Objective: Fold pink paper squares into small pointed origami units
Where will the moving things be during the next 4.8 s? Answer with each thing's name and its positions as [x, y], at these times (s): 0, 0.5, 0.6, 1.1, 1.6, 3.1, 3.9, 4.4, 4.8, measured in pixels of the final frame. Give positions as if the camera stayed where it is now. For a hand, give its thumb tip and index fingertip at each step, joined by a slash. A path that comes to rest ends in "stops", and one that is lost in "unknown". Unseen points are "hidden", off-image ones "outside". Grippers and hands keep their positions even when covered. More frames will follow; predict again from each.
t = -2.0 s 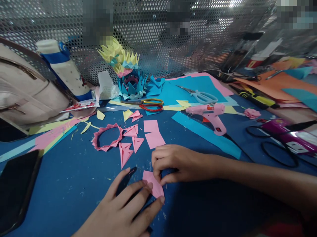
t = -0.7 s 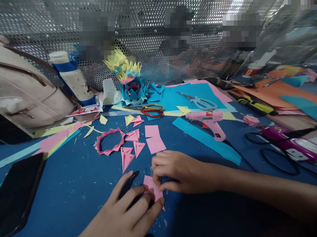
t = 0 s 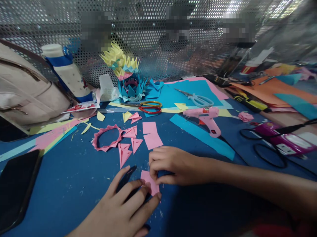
left hand: [155, 225]/[161, 196] [151, 227]/[161, 200] [152, 227]/[161, 200] [150, 230]/[162, 207] [151, 231]/[160, 197] [151, 230]/[160, 195] [149, 231]/[159, 199] [150, 229]/[156, 195] [150, 228]/[155, 194]
right hand: [156, 183]/[155, 181] [155, 184]/[155, 181] [155, 184]/[155, 181] [155, 184]/[155, 182] [154, 184]/[154, 181] [169, 194]/[160, 192] [164, 181]/[154, 178] [167, 193]/[159, 187] [168, 204]/[161, 198]

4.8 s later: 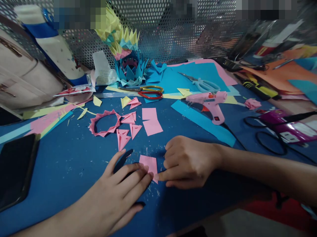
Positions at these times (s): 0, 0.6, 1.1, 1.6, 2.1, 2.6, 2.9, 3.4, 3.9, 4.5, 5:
folded pink paper square: [150, 166] [149, 166] [149, 167] [150, 167] [150, 167] [152, 169] [153, 167] [159, 188] [151, 162] [153, 166] [154, 165]
left hand: [148, 205]/[153, 176] [149, 208]/[158, 177] [149, 209]/[157, 181] [148, 212]/[157, 185] [148, 208]/[157, 186] [148, 197]/[156, 179] [152, 191]/[155, 176] [154, 192]/[160, 187] [146, 221]/[160, 196] [149, 202]/[156, 186] [148, 192]/[153, 173]
right hand: [166, 186]/[159, 180] [163, 172]/[157, 171] [163, 172]/[158, 171] [164, 175]/[157, 172] [164, 164]/[155, 164] [155, 153]/[152, 155] [155, 149]/[148, 151] [154, 173]/[153, 173] [156, 156]/[164, 158] [155, 173]/[154, 158] [156, 155]/[159, 155]

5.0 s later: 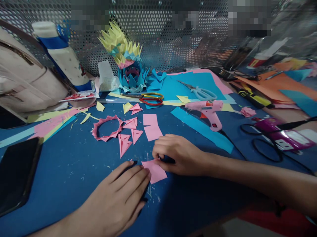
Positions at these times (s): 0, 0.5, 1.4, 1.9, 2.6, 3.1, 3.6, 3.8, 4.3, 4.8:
left hand: [149, 198]/[153, 178] [148, 197]/[152, 175] [147, 193]/[152, 169] [147, 193]/[153, 168] [148, 195]/[154, 169] [148, 194]/[153, 169] [145, 191]/[153, 169] [145, 191]/[152, 170] [146, 193]/[152, 169] [149, 199]/[152, 171]
right hand: [157, 160]/[159, 161] [157, 161]/[159, 160] [157, 159]/[158, 160] [159, 161]/[159, 162] [158, 165]/[156, 162] [158, 165]/[157, 162] [159, 165]/[158, 165] [159, 165]/[158, 166] [159, 165]/[158, 164] [159, 168]/[160, 164]

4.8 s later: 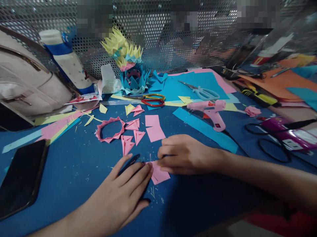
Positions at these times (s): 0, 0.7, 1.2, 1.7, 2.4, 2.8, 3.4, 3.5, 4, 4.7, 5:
folded pink paper square: [158, 172] [159, 172] [158, 172] [158, 172] [158, 171] [158, 172] [158, 172] [158, 173] [158, 173] [161, 164] [160, 163]
left hand: [153, 200]/[155, 172] [157, 207]/[154, 174] [157, 204]/[154, 176] [152, 197]/[153, 179] [151, 194]/[153, 174] [148, 193]/[151, 173] [143, 183]/[151, 171] [143, 183]/[151, 172] [142, 182]/[151, 171] [146, 187]/[150, 164] [144, 186]/[149, 164]
right hand: [162, 169]/[163, 165] [165, 168]/[158, 165] [160, 171]/[150, 164] [159, 168]/[149, 163] [162, 167]/[152, 164] [161, 166]/[152, 163] [157, 166]/[159, 161] [157, 166]/[161, 162] [157, 165]/[162, 162] [157, 155]/[161, 156] [157, 155]/[161, 155]

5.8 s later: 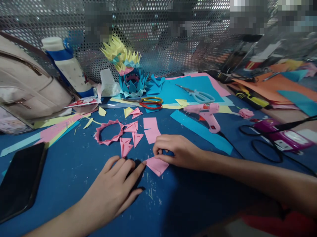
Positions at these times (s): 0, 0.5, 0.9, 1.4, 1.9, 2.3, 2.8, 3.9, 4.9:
folded pink paper square: [158, 165] [157, 165] [155, 170] [155, 171] [154, 173] [153, 172] [150, 168] [154, 162] [159, 169]
left hand: [143, 186]/[146, 164] [137, 179]/[145, 164] [142, 167]/[143, 167] [144, 166]/[140, 176] [145, 165]/[145, 168] [145, 186]/[146, 173] [138, 178]/[146, 175] [142, 189]/[153, 175] [138, 191]/[151, 179]
right hand: [157, 154]/[158, 157] [157, 154]/[158, 157] [152, 160]/[154, 161] [151, 162]/[152, 163] [152, 163]/[152, 164] [159, 169]/[159, 165] [154, 177]/[157, 171] [162, 173]/[158, 168] [154, 165]/[155, 163]

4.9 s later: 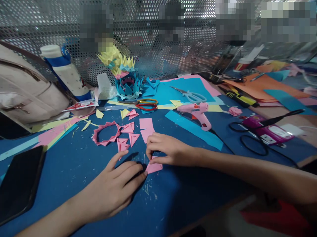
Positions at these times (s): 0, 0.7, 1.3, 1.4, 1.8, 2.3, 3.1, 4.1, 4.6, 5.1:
folded pink paper square: [154, 166] [156, 168] [154, 172] [154, 172] [152, 171] [152, 171] [159, 169] [158, 178] [155, 175] [155, 172]
left hand: [134, 187]/[147, 175] [139, 188]/[148, 177] [141, 187]/[150, 177] [142, 187]/[150, 177] [141, 189]/[150, 180] [140, 196]/[151, 184] [143, 198]/[153, 182] [145, 198]/[159, 189] [146, 206]/[159, 189] [149, 200]/[157, 182]
right hand: [149, 163]/[150, 160] [152, 166]/[155, 165] [153, 169]/[153, 170] [153, 169]/[154, 170] [156, 174]/[160, 171] [156, 173]/[162, 171] [162, 180]/[158, 165] [152, 168]/[150, 171] [158, 175]/[150, 168] [156, 164]/[153, 166]

